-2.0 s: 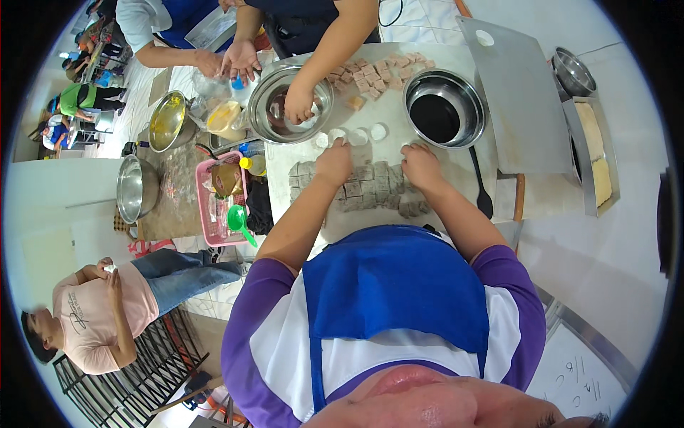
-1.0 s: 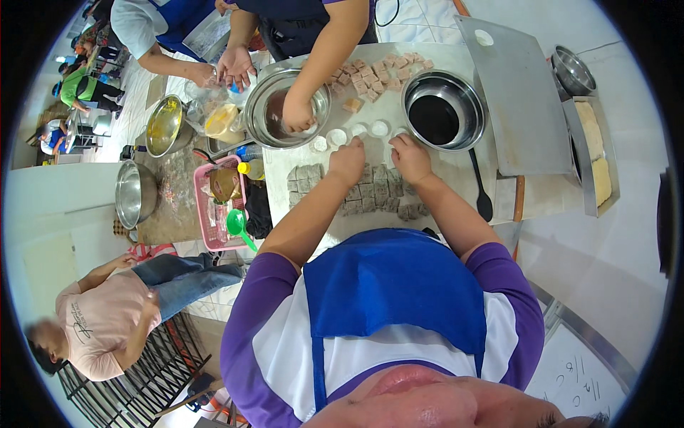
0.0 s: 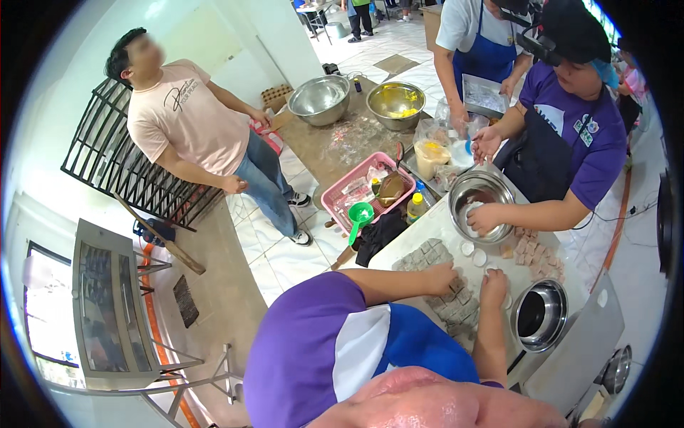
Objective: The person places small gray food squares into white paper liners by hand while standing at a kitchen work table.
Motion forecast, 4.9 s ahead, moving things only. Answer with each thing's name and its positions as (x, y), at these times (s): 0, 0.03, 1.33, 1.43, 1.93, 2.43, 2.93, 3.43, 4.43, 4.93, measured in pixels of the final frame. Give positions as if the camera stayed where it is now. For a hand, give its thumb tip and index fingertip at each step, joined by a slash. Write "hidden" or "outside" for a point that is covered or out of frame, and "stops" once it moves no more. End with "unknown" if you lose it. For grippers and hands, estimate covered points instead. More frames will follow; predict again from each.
stack of white paper liners: hidden hidden (395, 276) (393, 279) (398, 301) (377, 316) (368, 327) (367, 331) (392, 327) (384, 312)
left hand: (448, 289)/(453, 281) (446, 289)/(451, 281) (397, 285)/(403, 272) (398, 288)/(404, 276) (405, 299)/(423, 290) (370, 313)/(397, 279) (371, 322)/(388, 278) (210, 263)/(217, 245) (379, 318)/(393, 301) (378, 313)/(392, 297)
right hand: (487, 279)/(489, 273) (487, 279)/(489, 273) (480, 278)/(484, 273) (477, 285)/(481, 279) (427, 315)/(434, 305) (362, 329)/(373, 305) (358, 340)/(355, 313) (359, 343)/(357, 320) (380, 338)/(389, 318) (382, 333)/(383, 328)

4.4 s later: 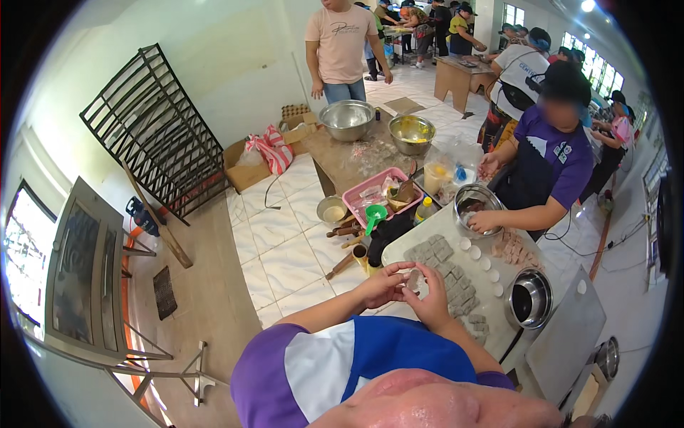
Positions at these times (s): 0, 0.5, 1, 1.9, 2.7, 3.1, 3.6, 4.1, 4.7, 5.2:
stack of white paper liners: (417, 282) (409, 271) (406, 274) (404, 278) (404, 281) (403, 282) (403, 282) (407, 284) (411, 283) (414, 278)
left hand: (406, 275)/(415, 265) (404, 273)/(413, 264) (400, 277)/(409, 263) (402, 290)/(413, 267) (399, 291)/(412, 269) (400, 288)/(412, 270) (402, 287)/(411, 272) (406, 293)/(416, 278) (410, 291)/(420, 278) (412, 283)/(420, 271)
right hand: (408, 291)/(418, 268) (409, 288)/(410, 282) (403, 288)/(404, 284) (406, 289)/(404, 286) (409, 286)/(407, 283) (407, 288)/(406, 285) (406, 291)/(404, 287) (410, 292)/(411, 290) (417, 289)/(418, 287) (419, 286)/(419, 281)

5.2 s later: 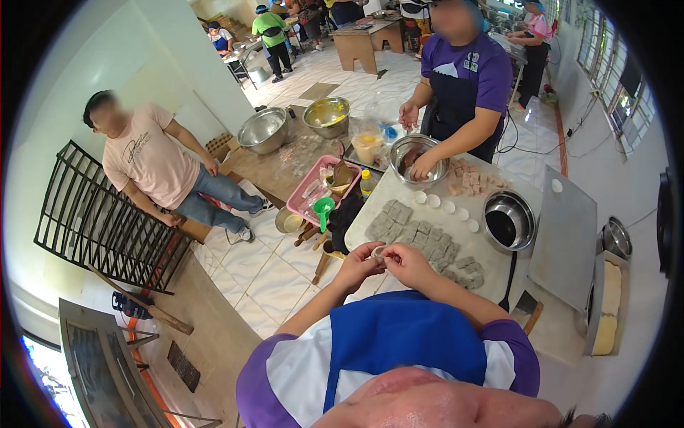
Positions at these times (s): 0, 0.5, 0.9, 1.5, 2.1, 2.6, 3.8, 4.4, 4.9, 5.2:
stack of white paper liners: (379, 255) (373, 252) (364, 258) (360, 274) (363, 275) (371, 271) (394, 276) (392, 273) (392, 268) (389, 260)
white paper liner: hidden hidden (382, 243) (377, 242) (378, 249) (381, 251) (404, 255) (403, 255) (403, 249) (401, 243)
white paper liner: (557, 186) (557, 186) (557, 186) (557, 186) (557, 186) (557, 186) (557, 186) (562, 191) (557, 187) (558, 170)
left hand: (380, 260)/(383, 244) (377, 256)/(378, 242) (357, 247)/(371, 242) (360, 254)/(368, 256) (365, 258)/(371, 254) (375, 249)/(383, 243) (404, 254)/(410, 251) (398, 253)/(405, 249) (400, 248)/(407, 243) (398, 241)/(406, 239)
right hand: (386, 261)/(385, 255) (382, 260)/(381, 255) (385, 257)/(387, 252) (384, 258)/(386, 253) (376, 270)/(374, 260) (416, 254)/(416, 247) (545, 272)/(543, 265) (548, 279)/(547, 273) (545, 278)/(549, 275) (554, 273)/(559, 272)

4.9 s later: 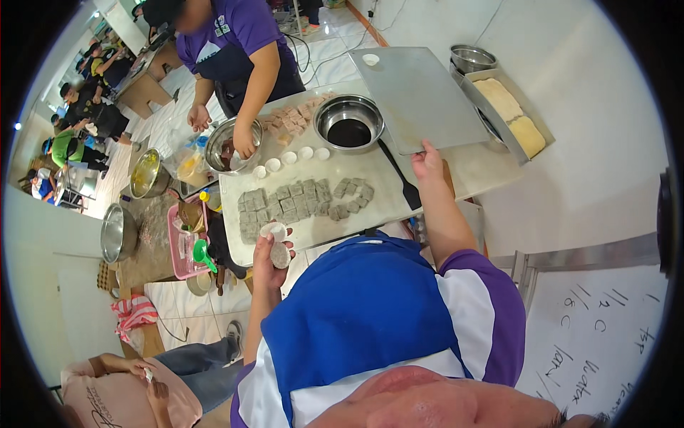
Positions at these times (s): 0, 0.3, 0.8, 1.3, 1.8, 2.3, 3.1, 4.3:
gray cutting board: (419, 98) (413, 86) (442, 59) (411, 93) (419, 94) (413, 94) stops
stack of white paper liners: (280, 255) (273, 251) (258, 251) (250, 253) (273, 248) (282, 259) (273, 271) (274, 271)
white paper liner: (274, 232) (268, 229) (252, 229) (246, 232) (269, 226) (275, 238) (266, 249) (272, 248)
white paper liner: (371, 60) (357, 46) (359, 50) (361, 53) (371, 58) stops
left hand: (269, 234)/(274, 223) (263, 230)/(270, 221) (247, 232)/(255, 220) (239, 234)/(246, 225) (264, 227)/(268, 218) (272, 239)/(274, 228) (262, 254)/(264, 237) (270, 252)/(270, 242)
right hand: (425, 139)/(427, 133) (428, 129)/(432, 124) (455, 92)/(459, 88) (418, 131)/(420, 128) (420, 134)/(423, 131) (407, 158)/(395, 163) (285, 261)/(268, 249) (287, 255)/(283, 252)

